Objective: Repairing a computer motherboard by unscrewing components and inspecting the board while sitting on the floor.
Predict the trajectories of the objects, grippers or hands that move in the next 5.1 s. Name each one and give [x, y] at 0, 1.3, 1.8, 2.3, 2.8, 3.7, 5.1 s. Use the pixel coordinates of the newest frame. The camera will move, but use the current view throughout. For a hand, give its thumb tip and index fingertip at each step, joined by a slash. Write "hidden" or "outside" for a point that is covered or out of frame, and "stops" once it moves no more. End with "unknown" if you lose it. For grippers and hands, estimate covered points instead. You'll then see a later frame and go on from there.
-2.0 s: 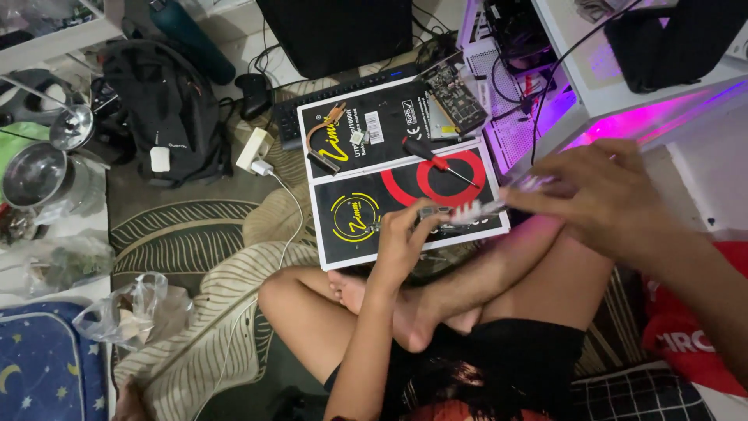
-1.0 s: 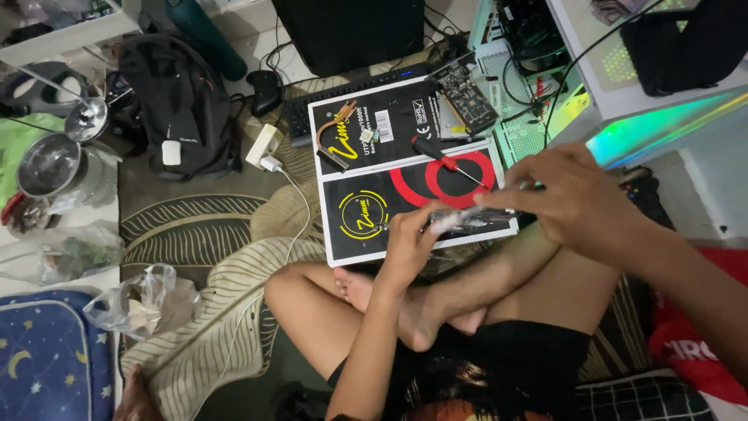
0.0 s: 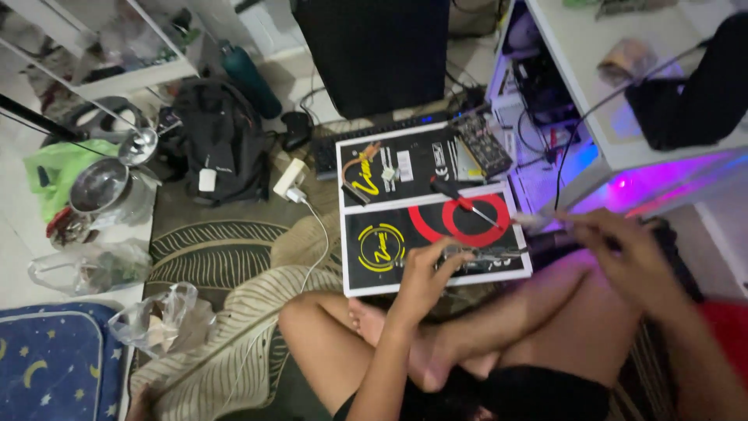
green motherboard: [482, 254] [446, 256] [457, 262] [454, 258] [453, 262] stops
toothbrush: [559, 225] [518, 219] [481, 246] [472, 249] [480, 254] [473, 257] [456, 233]
left hand: [465, 267]/[465, 263] [467, 230]/[438, 236] [461, 259]/[457, 244] [460, 258]/[458, 242] [471, 256]/[461, 250] [464, 267]/[459, 245] [462, 265]/[460, 251]
right hand: [588, 253]/[570, 224] [525, 250]/[518, 228] [505, 253]/[490, 246] [496, 250]/[484, 250] [493, 263]/[487, 256] [492, 264]/[479, 263] [474, 240]/[465, 236]

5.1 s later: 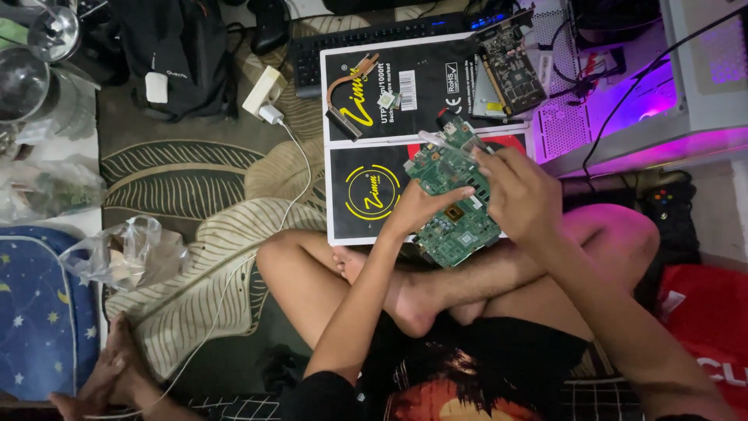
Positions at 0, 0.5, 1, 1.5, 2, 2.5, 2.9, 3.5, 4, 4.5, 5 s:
green motherboard: [458, 195] [456, 193] [454, 179] [446, 184] [445, 191] [449, 190] [449, 185] [441, 195] [434, 189] [435, 193] [433, 199]
toothbrush: [465, 156] [460, 160] [539, 152] [529, 144] [524, 160] [524, 157] [516, 168] [506, 138] [484, 173] [474, 166] [466, 170]
left hand: [467, 193]/[465, 175] [466, 191]/[464, 174] [480, 148]/[419, 140] [476, 156]/[421, 150] [461, 170]/[424, 156] [476, 159]/[436, 170] [472, 150]/[433, 164] [385, 175]/[425, 168] [400, 190]/[436, 181] [354, 192]/[398, 183] [333, 233]/[377, 223]
right hand: [487, 166]/[477, 159] [476, 171]/[469, 163] [519, 174]/[530, 158] [500, 163]/[501, 165] [502, 173]/[501, 181] [508, 165]/[505, 179] [504, 172]/[506, 176] [496, 157]/[492, 168] [498, 185]/[492, 173] [499, 158]/[481, 161] [493, 161]/[473, 165]

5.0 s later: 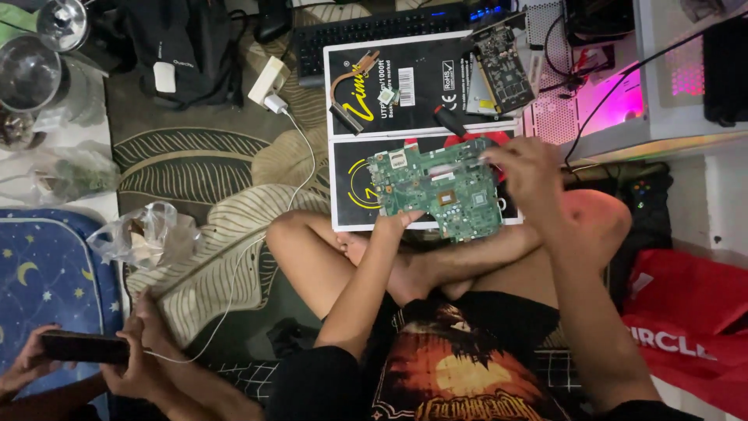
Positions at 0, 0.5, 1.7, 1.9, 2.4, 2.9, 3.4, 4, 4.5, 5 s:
green motherboard: [437, 188] [436, 182] [486, 190] [484, 180] [479, 166] [471, 166] [470, 164] [477, 168] [472, 168] [469, 161]
toothbrush: [473, 163] [471, 167] [512, 126] [547, 108] [505, 222] [488, 210] [482, 217] [476, 195] [476, 195] [490, 222]
left hand: [336, 222]/[380, 212] [321, 229]/[370, 216] [451, 192]/[448, 166] [444, 169]/[450, 156] [430, 164]/[438, 178] [434, 165]/[437, 166] [432, 168]/[437, 169] [439, 168]/[443, 172] [432, 166]/[437, 166] [429, 165]/[434, 165]
right hand: [502, 155]/[480, 158] [495, 168]/[480, 165] [517, 145]/[531, 140] [554, 138]/[566, 98] [512, 252]/[512, 233] [498, 244]/[501, 230] [492, 246]/[495, 232] [486, 223]/[487, 201] [491, 223]/[487, 205] [504, 250]/[499, 231]

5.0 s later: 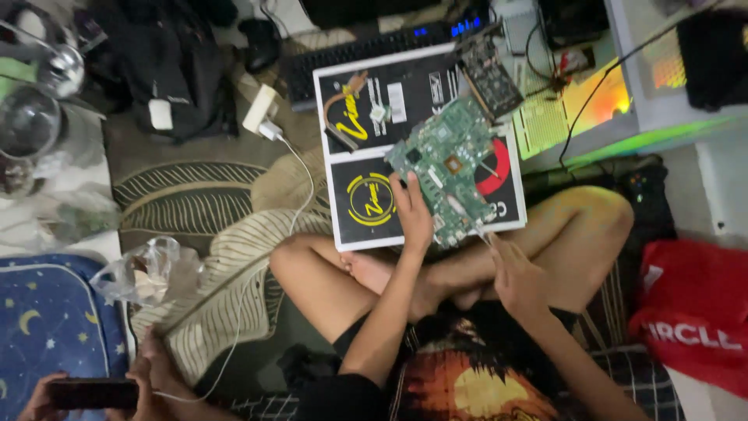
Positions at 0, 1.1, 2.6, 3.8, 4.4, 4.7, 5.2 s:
green motherboard: [448, 170] [444, 167] [454, 171] [466, 183] [471, 186] [470, 187] [474, 194]
toothbrush: [477, 227] [471, 226] [494, 189] [549, 173] [499, 174] [485, 168] [475, 153]
left hand: [410, 176]/[415, 176] [407, 176]/[405, 168] [416, 178]/[420, 171] [430, 181]/[427, 170] [434, 178]/[438, 168] [435, 177]/[438, 169] [438, 183]/[443, 173]
right hand: [492, 253]/[486, 234] [486, 257]/[485, 237] [524, 221]/[507, 191] [589, 190]/[578, 172] [535, 184]/[516, 174] [532, 171]/[503, 164] [517, 156]/[491, 152]

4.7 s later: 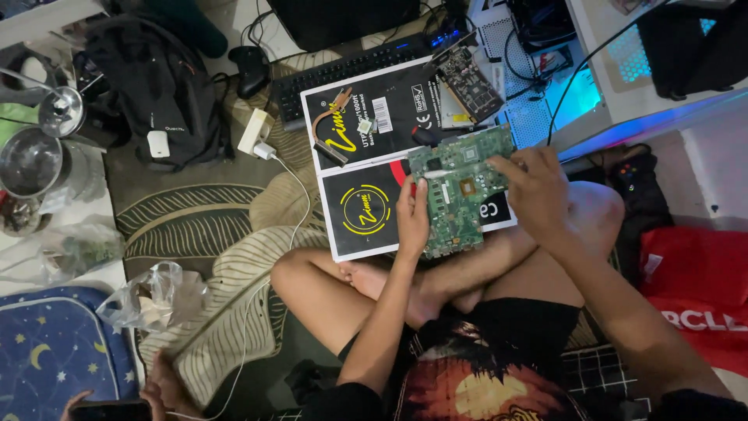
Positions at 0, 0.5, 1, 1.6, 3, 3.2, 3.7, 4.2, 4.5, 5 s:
toothbrush: [470, 168] [458, 155] [481, 149] [508, 187] [475, 210] [476, 209] [457, 224] [452, 233] [453, 229] [475, 207]
left hand: [424, 182]/[426, 173] [427, 187]/[432, 177] [420, 183]/[424, 175] [433, 198]/[421, 193] [434, 204]/[440, 191] [434, 206]/[441, 193] [434, 208]/[441, 196] [436, 212]/[444, 199] [437, 217]/[448, 194] [428, 223]/[442, 186]
right hand: [516, 168]/[487, 163] [499, 154]/[473, 153] [514, 150]/[497, 151] [526, 211]/[516, 200] [498, 244]/[481, 220] [500, 242]/[483, 214] [480, 253]/[460, 226] [486, 256]/[454, 228] [487, 224]/[470, 213] [515, 225]/[501, 206]

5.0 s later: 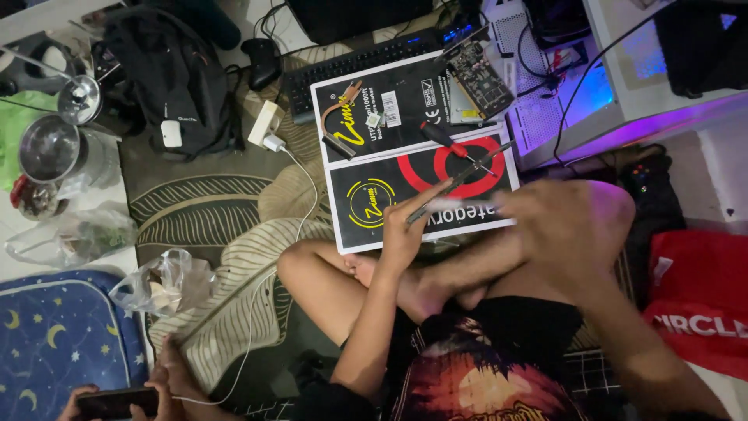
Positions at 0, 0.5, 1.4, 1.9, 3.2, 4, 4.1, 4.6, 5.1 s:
green motherboard: [460, 182] [457, 184] [424, 229] [423, 237] [428, 237] [432, 239] [431, 239] [423, 218] [419, 220]
toothbrush: [477, 203] [504, 194] [507, 179] [504, 175] [513, 185] [506, 174] [499, 192] [507, 195] [505, 193]
left hand: [430, 219]/[444, 183] [438, 207]/[446, 182] [391, 214]/[395, 198] [399, 210]/[395, 197] [399, 210]/[406, 205] [402, 214]/[410, 207] [403, 213]/[410, 204] [385, 214]/[386, 195] [386, 204]/[371, 196]
right hand: [517, 222]/[503, 203] [524, 204]/[519, 193] [523, 187]/[517, 174] [513, 179]/[510, 169] [509, 189]/[504, 177] [508, 182]/[502, 171] [497, 195]/[491, 185] [516, 206]/[514, 192] [509, 200]/[511, 193]

